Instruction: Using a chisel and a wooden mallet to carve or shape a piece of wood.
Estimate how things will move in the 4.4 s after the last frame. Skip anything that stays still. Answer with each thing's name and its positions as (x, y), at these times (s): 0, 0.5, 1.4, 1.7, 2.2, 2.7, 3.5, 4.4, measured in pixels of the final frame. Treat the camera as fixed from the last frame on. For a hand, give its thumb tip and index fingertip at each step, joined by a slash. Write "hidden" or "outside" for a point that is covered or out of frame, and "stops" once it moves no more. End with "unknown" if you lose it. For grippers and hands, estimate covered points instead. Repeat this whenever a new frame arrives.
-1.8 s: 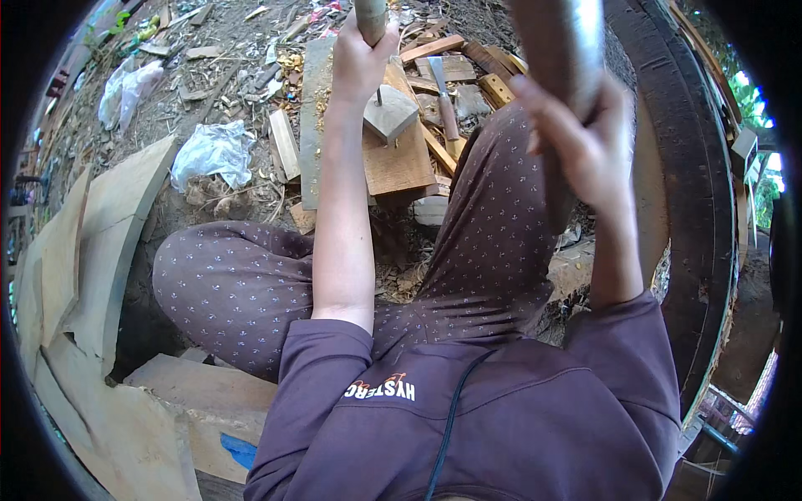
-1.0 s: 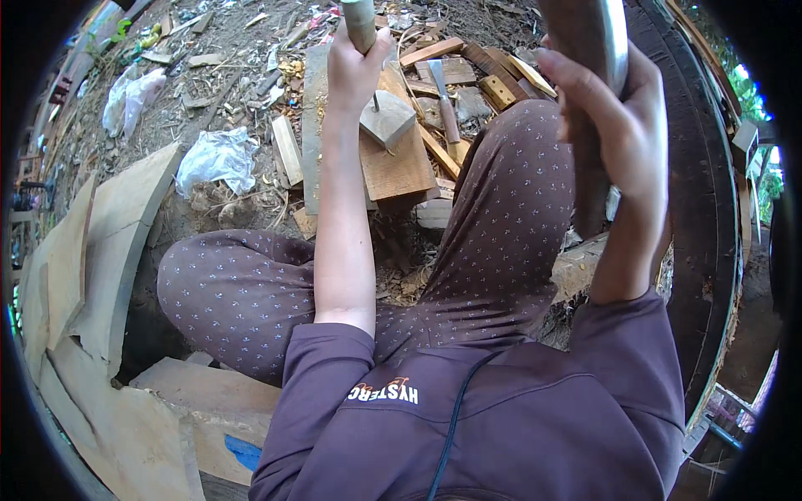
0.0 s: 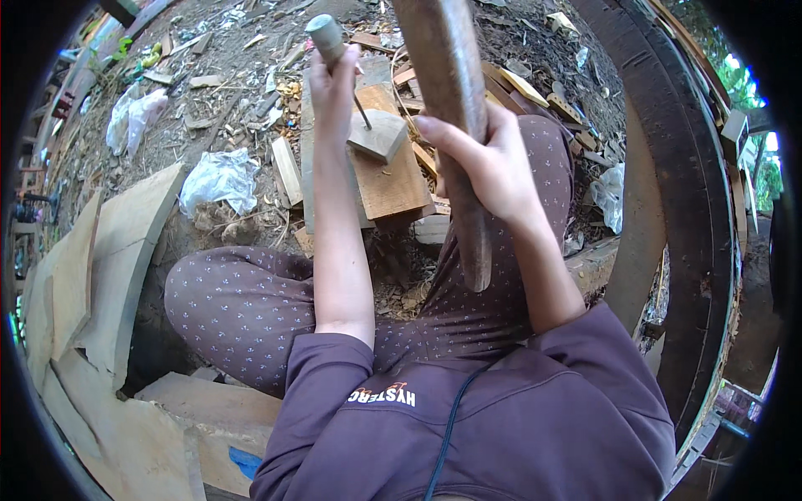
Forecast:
narrow chisel with pale round handle: (337, 63) (343, 60) (324, 66) (302, 86) (321, 75) (318, 82) (318, 83) (346, 68)
long wooden club mallet: (454, 106) (453, 134) (426, 149) (416, 195) (434, 182) (429, 210) stops
pale fan-shaped wood block: (377, 134) (384, 113) (372, 120) (366, 123) (377, 124) stops
left hand: (354, 49)/(352, 50) (357, 45)/(344, 35) (331, 53)/(325, 46) (276, 69)/(279, 62) (316, 53)/(285, 37) (316, 71)/(290, 56) (315, 74)/(284, 58) (367, 66)/(344, 47)
right hand: (426, 124)/(435, 124) (433, 134)/(444, 145) (415, 193)/(444, 182) (405, 218)/(439, 203) (418, 199)/(432, 189) (417, 194)/(422, 198) (413, 201)/(420, 200) (417, 200)/(425, 194)

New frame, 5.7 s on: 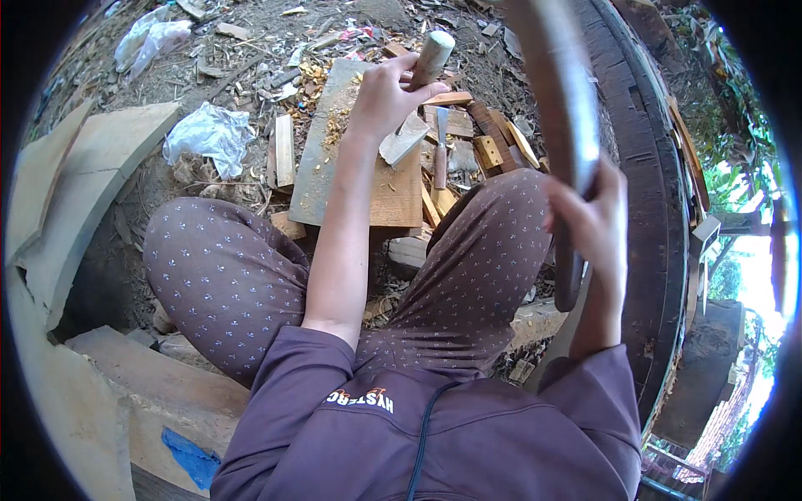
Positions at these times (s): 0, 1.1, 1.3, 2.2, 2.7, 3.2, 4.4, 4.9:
narrow chisel with pale round handle: (419, 80) (421, 79) (417, 79) (422, 84) (405, 93) (403, 91) (419, 84) (421, 84)
long wooden club mallet: (570, 138) (559, 133) (563, 124) (543, 131) (514, 151) (513, 154) (511, 145) (529, 120)
left hand: (449, 90)/(429, 65) (447, 91)/(426, 66) (443, 91)/(423, 67) (444, 97)/(428, 71) (433, 97)/(420, 81) (427, 94)/(411, 81) (439, 96)/(422, 84) (441, 93)/(427, 86)
right hand: (550, 185)/(555, 157) (539, 177)/(553, 146) (528, 172)/(541, 149) (525, 197)/(534, 176) (521, 206)/(528, 191) (517, 205)/(524, 194) (514, 203)/(517, 178) (501, 192)/(493, 167)

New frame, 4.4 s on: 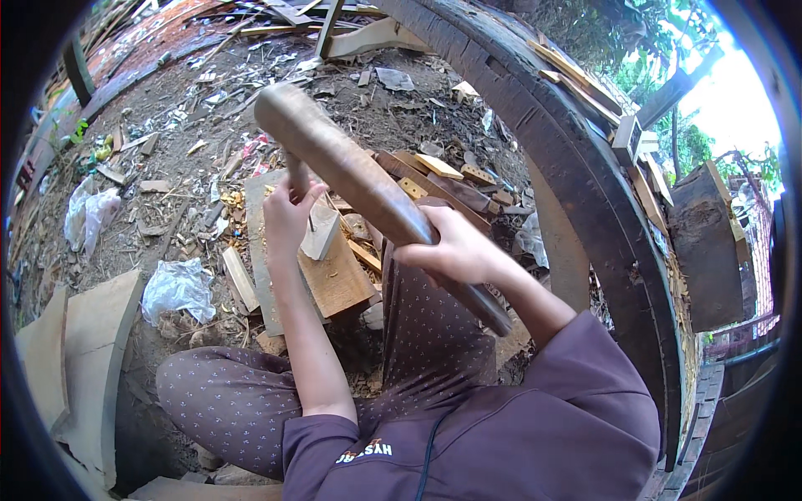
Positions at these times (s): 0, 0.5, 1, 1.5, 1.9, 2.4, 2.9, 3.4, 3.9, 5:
narrow chisel with pale round handle: (299, 185) (300, 186) (303, 186) (308, 182) (311, 181) (281, 188) (245, 218) (244, 236) (257, 198) (271, 201)
long wooden club mallet: (380, 203) (383, 171) (414, 132) (389, 164) (399, 160) (378, 219) (365, 284) (375, 280) stops
pale fan-shaped wood block: (321, 233) (321, 233) (321, 233) (321, 233) (321, 233) (321, 233) (308, 244) (314, 232) stops
left hand: (319, 187)/(304, 183) (318, 185)/(306, 184) (321, 176)/(316, 194) (325, 175)/(320, 176) (327, 176)/(322, 168) (302, 176)/(303, 194) (249, 197)/(253, 211) (227, 217)/(236, 232) (266, 189)/(268, 189) (283, 190)/(267, 181)
right hand: (403, 251)/(403, 223) (389, 248)/(378, 227) (410, 241)/(398, 209) (374, 247)/(381, 240) (384, 250)/(394, 240) (363, 259)/(373, 251) (347, 290)/(360, 286) (352, 270)/(365, 283) stops

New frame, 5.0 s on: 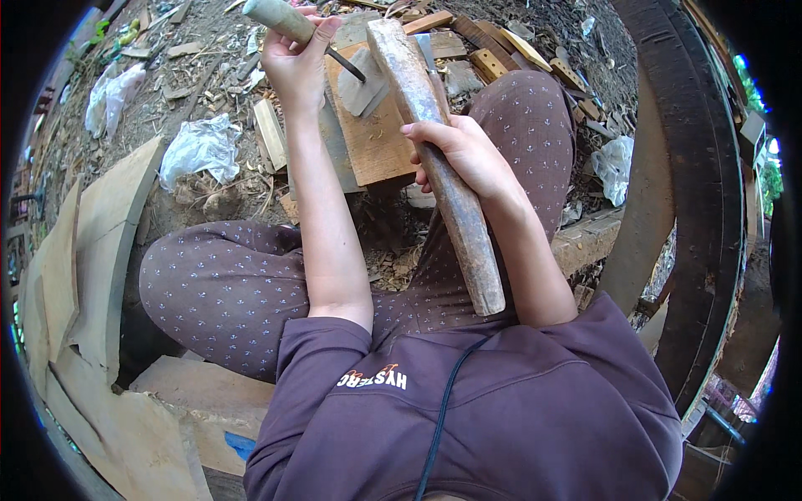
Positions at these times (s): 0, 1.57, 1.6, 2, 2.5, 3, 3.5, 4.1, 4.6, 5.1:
narrow chisel with pale round handle: (311, 36) (302, 40) (304, 38) (375, 14) (434, 39) (429, 42) (419, 36) (438, 50) (420, 38) (410, 38)
long wooden club mallet: (435, 157) (436, 160) (437, 160) (451, 169) (578, 114) (561, 61) (618, 83) (583, 90) (628, 116) (618, 128)
left hand: (329, 23)/(310, 13) (319, 17)/(308, 27) (322, 15)/(311, 26) (395, 17)/(369, 13) (457, 33)/(435, 24) (452, 36)/(433, 31) (439, 29)/(420, 26) (460, 45)/(441, 40) (447, 39)/(424, 34) (437, 35)/(415, 35)
right hand: (405, 127)/(415, 148) (408, 136)/(418, 147) (409, 135)/(419, 147) (422, 130)/(430, 145) (576, 130)/(565, 124) (580, 154)/(570, 121) (587, 205)/(588, 147) (554, 207)/(571, 150) (575, 178)/(592, 136) (542, 187)/(573, 142)

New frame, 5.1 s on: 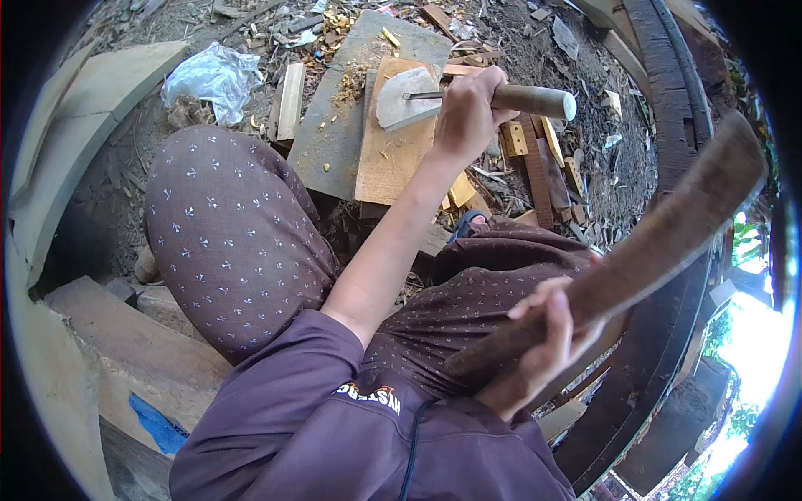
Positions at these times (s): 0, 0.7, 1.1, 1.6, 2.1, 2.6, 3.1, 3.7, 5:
narrow chisel with pale round handle: (491, 96) (486, 99) (482, 104) (491, 90) (313, 37) (397, 59) (317, 41) (333, 48) (337, 45)
long wooden club mallet: (627, 269) (617, 249) (590, 248) (562, 236) (545, 245) (540, 246) (537, 239) (536, 242) (527, 237)
left hand: (513, 108)/(498, 97) (512, 110)/(496, 100) (503, 112)/(495, 102) (512, 96)/(501, 87) (325, 21)/(312, 13) (408, 39)/(392, 43) (302, 14)/(292, 8) (317, 20)/(313, 10) (327, 22)/(334, 13)
right hand: (550, 289)/(584, 261) (566, 292)/(582, 251) (545, 285)/(557, 258) (522, 272)/(526, 253) (529, 265)/(521, 254) (523, 262)/(518, 252) (511, 264)/(510, 248) (511, 268)/(509, 248) (503, 266)/(503, 244)

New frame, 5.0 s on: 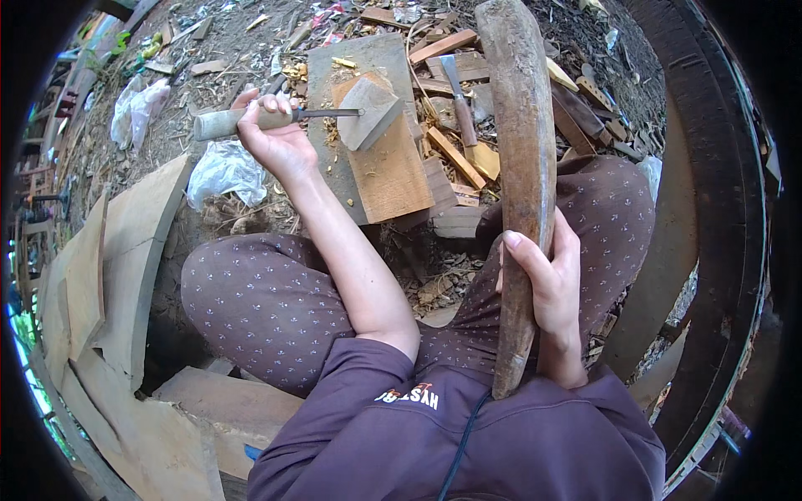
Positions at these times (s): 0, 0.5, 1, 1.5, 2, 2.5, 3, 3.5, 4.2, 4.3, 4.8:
narrow chisel with pale round handle: (273, 116) (295, 104) (297, 107) (298, 109) (300, 103) (306, 89) hidden hidden (298, 104) stops
long wooden club mallet: (528, 194) (511, 169) (321, 186) (205, 259) (304, 172) (330, 184) (320, 174) (301, 210) (292, 258) (267, 313) (338, 248)
left hand: (251, 106)/(253, 94) (305, 76)/(316, 85) (336, 83)/(329, 73) (332, 115)/(333, 105) (372, 232)/(342, 226) (285, 78)/(234, 83) (296, 79)/(258, 74) (333, 72)/(311, 67) (304, 75)/(310, 93) (296, 78)/(303, 97) (296, 76)/(304, 97)
right hand: (509, 237)/(510, 212) (500, 235)/(501, 189) (370, 303)/(385, 204) (310, 375)/(324, 312) (344, 316)/(352, 254) (363, 282)/(379, 251) (373, 287)/(381, 249) (363, 325)/(379, 281) (347, 350)/(357, 283) (347, 382)/(342, 309) (351, 325)/(356, 265)

